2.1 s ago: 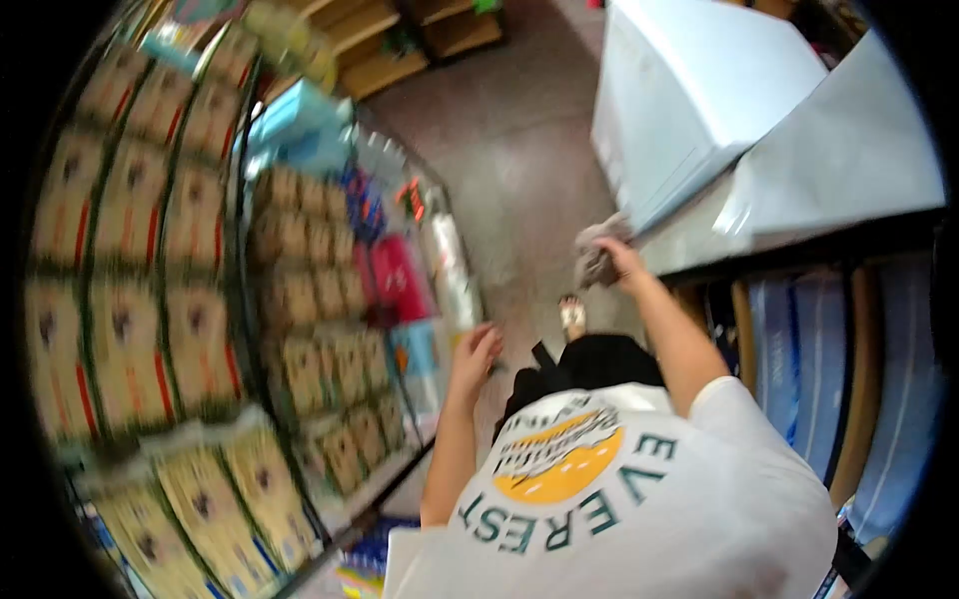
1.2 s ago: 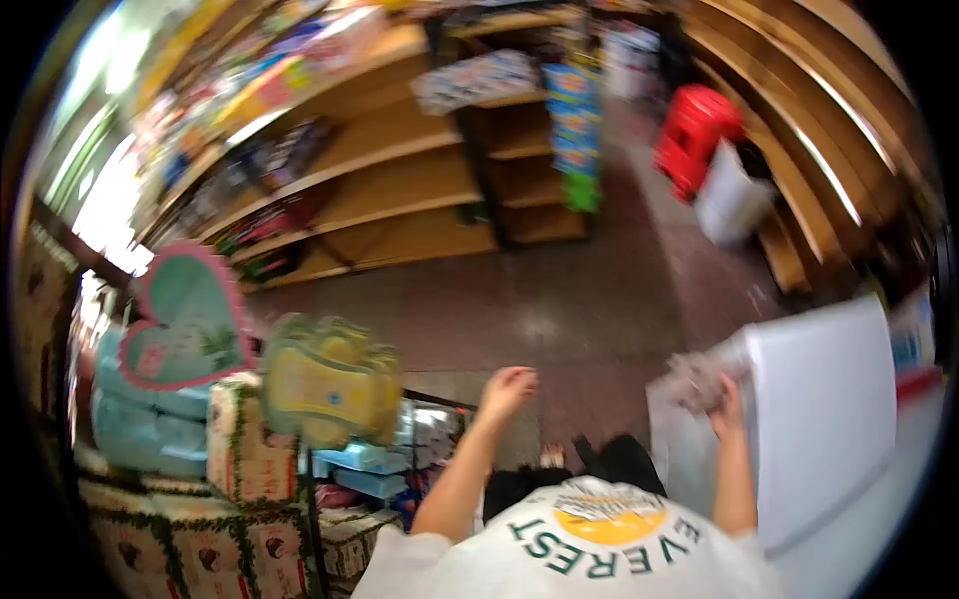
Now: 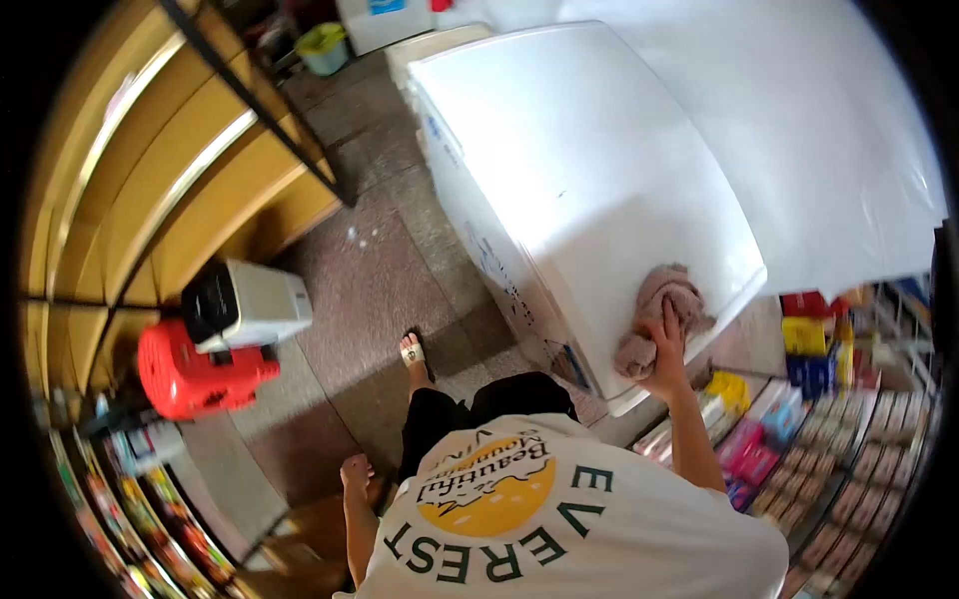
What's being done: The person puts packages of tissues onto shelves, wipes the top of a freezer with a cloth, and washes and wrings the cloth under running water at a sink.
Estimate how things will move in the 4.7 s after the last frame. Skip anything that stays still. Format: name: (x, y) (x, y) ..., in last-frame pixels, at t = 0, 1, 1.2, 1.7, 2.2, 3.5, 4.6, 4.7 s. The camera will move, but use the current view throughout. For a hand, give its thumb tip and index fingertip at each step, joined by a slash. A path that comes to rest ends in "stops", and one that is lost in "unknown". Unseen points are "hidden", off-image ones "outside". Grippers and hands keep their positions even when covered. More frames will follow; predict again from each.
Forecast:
small pinkish-grey cloth: (661, 314) (721, 227) (630, 52) (562, 25) hidden (101, 70) (93, 122) (92, 127)
left hand: (358, 455)/(361, 456) (327, 150)/(330, 154) (343, 112)/(337, 119) (303, 77)/(301, 83) (283, 32)/(282, 39) (86, 119)/(86, 121) (86, 98)/(87, 101) (94, 118)/(96, 121)
right hand: (631, 360)/(647, 319) (707, 207)/(720, 237) (623, 76)/(648, 83) (567, 44)/(588, 43) outside (112, 77)/(110, 82) (105, 128)/(109, 127) (108, 127)/(110, 128)

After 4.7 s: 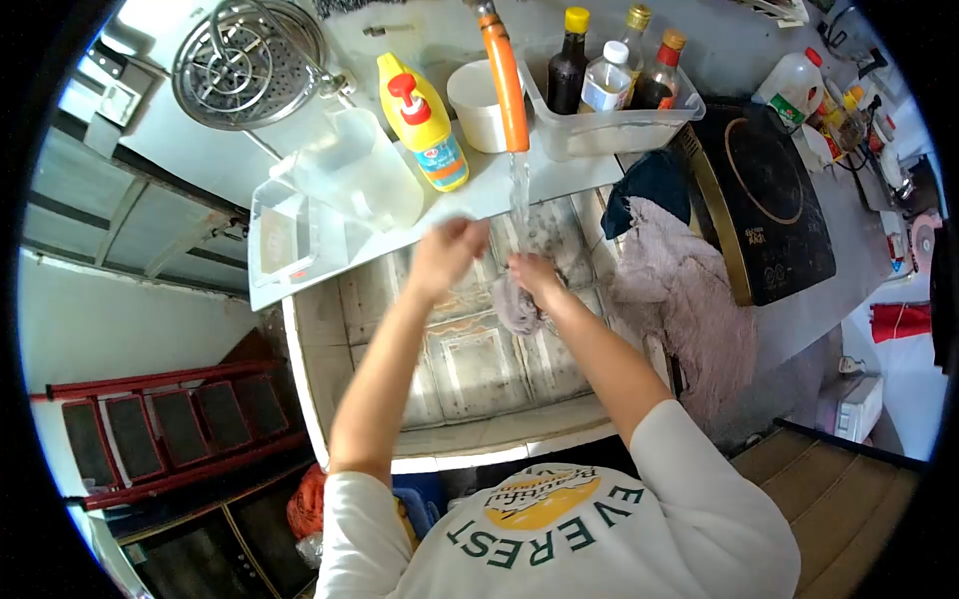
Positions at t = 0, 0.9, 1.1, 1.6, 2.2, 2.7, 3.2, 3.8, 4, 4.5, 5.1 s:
small pinkish-grey cloth: (517, 301) (505, 274) (505, 274) (505, 274) (506, 286) (551, 241) (505, 261) (545, 262) (521, 260) (513, 256) (531, 242)
left hand: (485, 220)/(482, 230) (544, 242)/(530, 234) (495, 229)/(502, 238) (513, 227)/(532, 232) (515, 316)/(500, 299) (546, 229)/(545, 230) (454, 275)/(457, 274) (529, 258)/(528, 247) (488, 258)/(483, 256) (455, 273)/(463, 272) (520, 277)/(502, 271)
right hand: (509, 259)/(511, 263) (535, 242)/(520, 234) (508, 237)/(497, 239) (521, 216)/(512, 233) (497, 256)/(498, 259) (573, 225)/(548, 240) (522, 242)/(522, 234) (542, 267)/(536, 266) (517, 263)/(520, 256) (539, 225)/(536, 230) (521, 222)/(526, 215)

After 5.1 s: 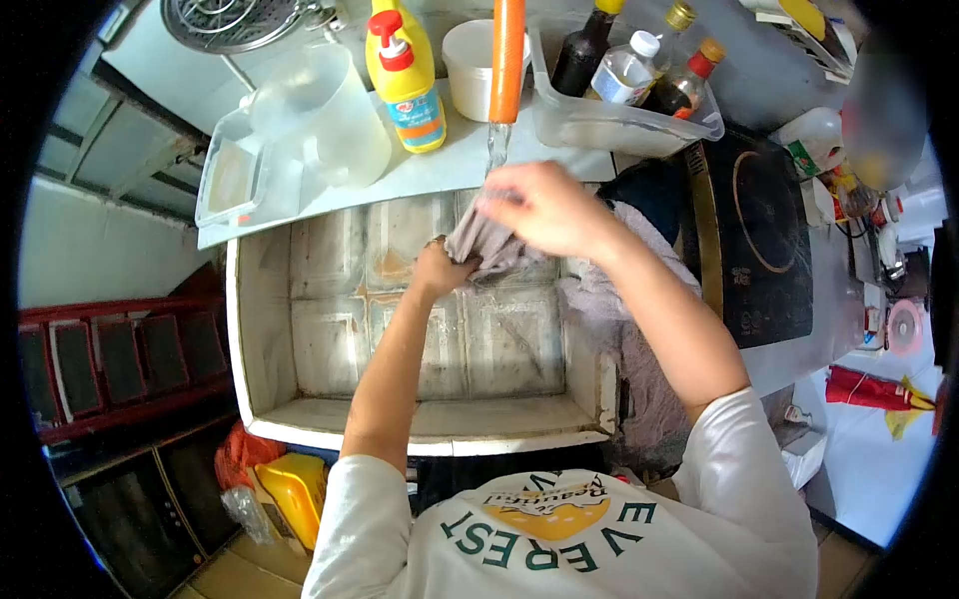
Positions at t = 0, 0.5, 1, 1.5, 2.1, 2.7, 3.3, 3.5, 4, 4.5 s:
small pinkish-grey cloth: (489, 240) (492, 241) (488, 256) (451, 251) (472, 257) (437, 251) (485, 233) (476, 226) (469, 263) (493, 253)
left hand: (477, 263)/(459, 252) (472, 222)/(476, 207) (479, 259)/(472, 243) (411, 297)/(376, 276) (480, 252)/(470, 227) (402, 244)/(401, 239) (495, 257)/(470, 227) (474, 232)/(471, 214) (454, 241)/(476, 238) (486, 242)/(484, 229)
right hand: (486, 209)/(494, 201) (507, 238)/(510, 210) (496, 238)/(492, 230) (481, 232)/(482, 217) (500, 226)/(481, 221) (499, 216)/(497, 206) (519, 230)/(509, 202) (531, 238)/(530, 226) (491, 232)/(488, 228) (521, 228)/(503, 229)

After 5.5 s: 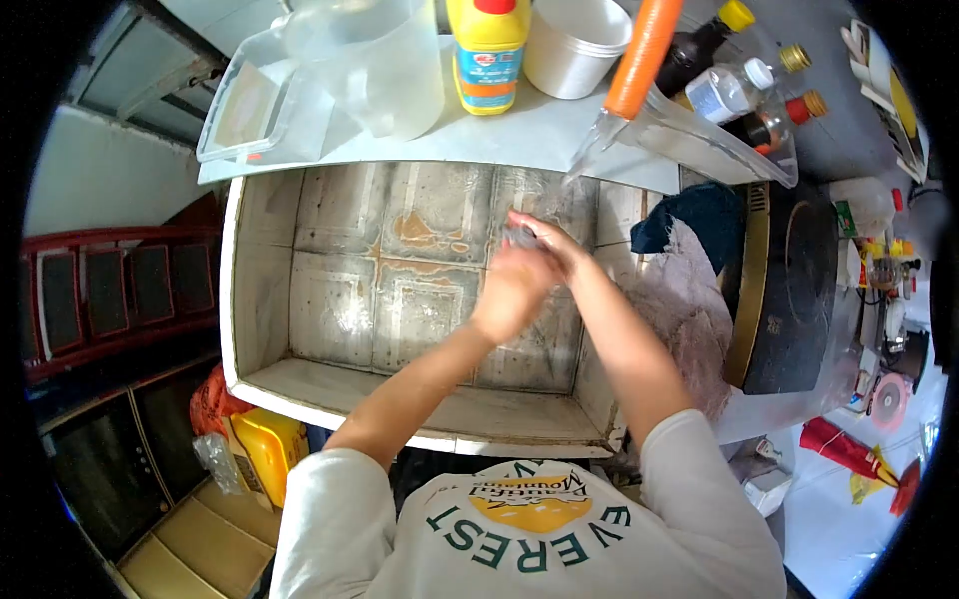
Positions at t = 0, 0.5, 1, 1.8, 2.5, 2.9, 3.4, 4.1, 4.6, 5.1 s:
small pinkish-grey cloth: (524, 241) (562, 229) (537, 228) (546, 228) (563, 286) (532, 313) (458, 340) (457, 351) (434, 358) (322, 332)
left hand: (536, 285)/(543, 270) (556, 226)/(560, 204) (512, 209)/(525, 212) (495, 228)/(496, 206) (695, 94)/outside (525, 291)/(519, 272) (440, 415)/(460, 407) (454, 383)/(466, 374) (427, 401)/(438, 393) (332, 300)/(340, 302)
right hand: (510, 219)/(509, 231) (579, 215)/(570, 217) (558, 220)/(564, 199) (543, 216)/(552, 200) (571, 274)/(580, 254) (566, 291)/(544, 289) (420, 277)/(440, 306) (443, 299)/(444, 327) (414, 305)/(414, 330) (465, 355)/(493, 332)

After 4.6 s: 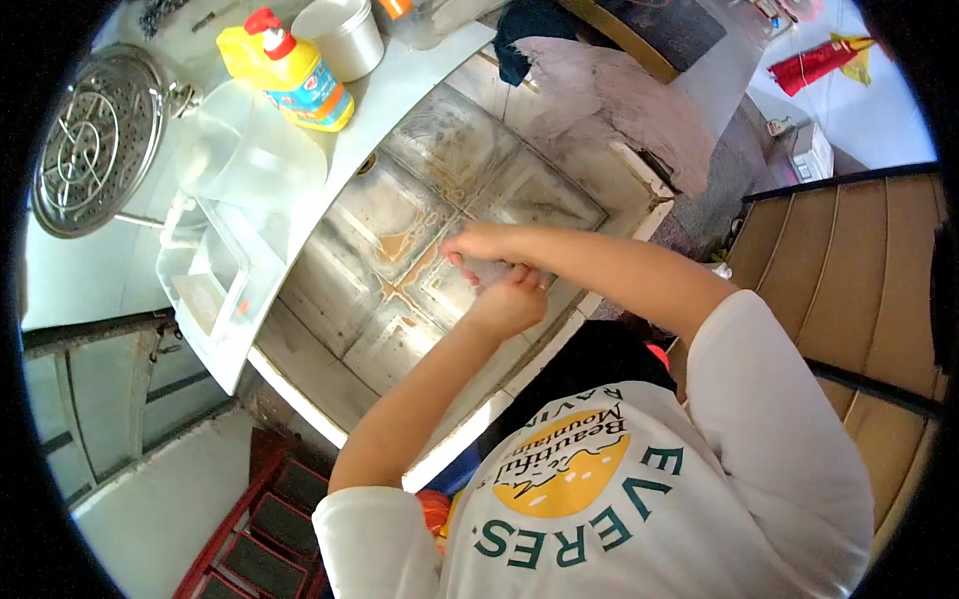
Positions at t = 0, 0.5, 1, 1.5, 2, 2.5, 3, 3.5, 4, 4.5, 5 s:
small pinkish-grey cloth: (491, 271) (409, 350) (720, 168) (784, 220) (798, 239) (822, 147) (843, 157) (876, 199) (897, 218) (902, 258) (897, 303)
left hand: (524, 306)/(524, 294) (390, 320)/(396, 316) (728, 129)/(696, 112) (643, 7)/outside outside (811, 80)/(806, 72) (820, 92)/(815, 90) (884, 172)/(887, 178) (898, 212)/(903, 220) (902, 252)/(901, 258) (897, 300)/(895, 301)
right hand: (438, 252)/(458, 270) (503, 240)/(500, 209) (720, 203)/(712, 117) (785, 225)/(780, 223) (799, 228)/(792, 230) (823, 150)/(824, 156) (842, 153)/(839, 155) (878, 196)/(874, 198) (897, 220)/(890, 217) (905, 256)/(899, 264) (898, 307)/(898, 309)

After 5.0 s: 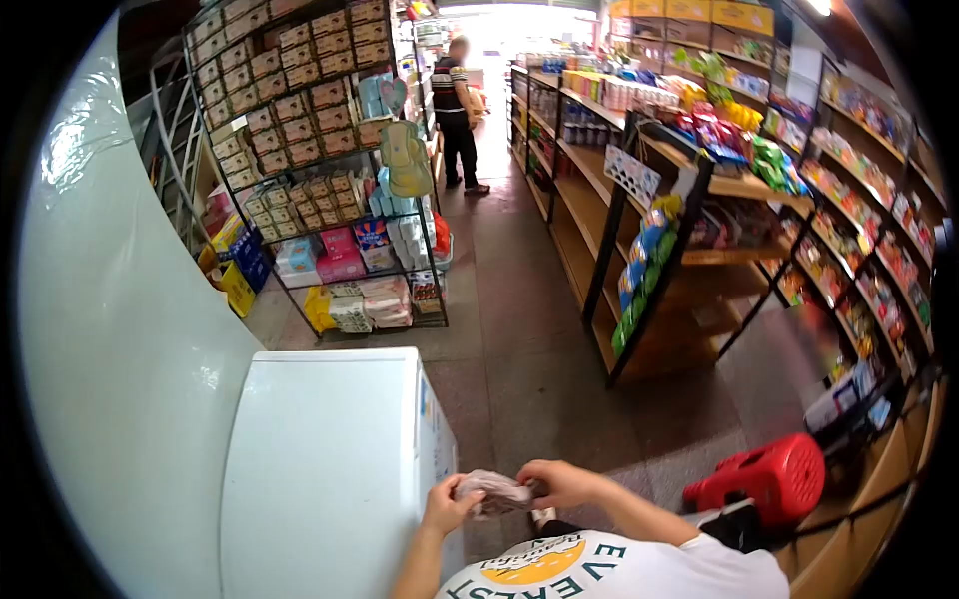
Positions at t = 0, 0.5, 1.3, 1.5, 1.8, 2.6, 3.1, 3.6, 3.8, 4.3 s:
small pinkish-grey cloth: (496, 491) (488, 375) (426, 285) (407, 316) (402, 322) (285, 305) (232, 305) (199, 299) (181, 294) (172, 289)
left hand: (480, 492)/(474, 478) (464, 367)/(467, 368) (414, 279)/(415, 287) (413, 317)/(399, 327) (407, 320)/(398, 329) (286, 308)/(279, 315) (229, 303)/(227, 311) (188, 303)/(191, 303) (172, 295)/(175, 298) (161, 286)/(166, 291)
right hand: (533, 505)/(521, 485) (548, 346)/(543, 335) (578, 311)/(580, 314) (555, 273)/(556, 275) (497, 247)/(497, 250) (373, 273)/(376, 275) (267, 283)/(270, 285) (200, 280)/(202, 281) (204, 277)/(207, 278) (185, 269)/(194, 270)

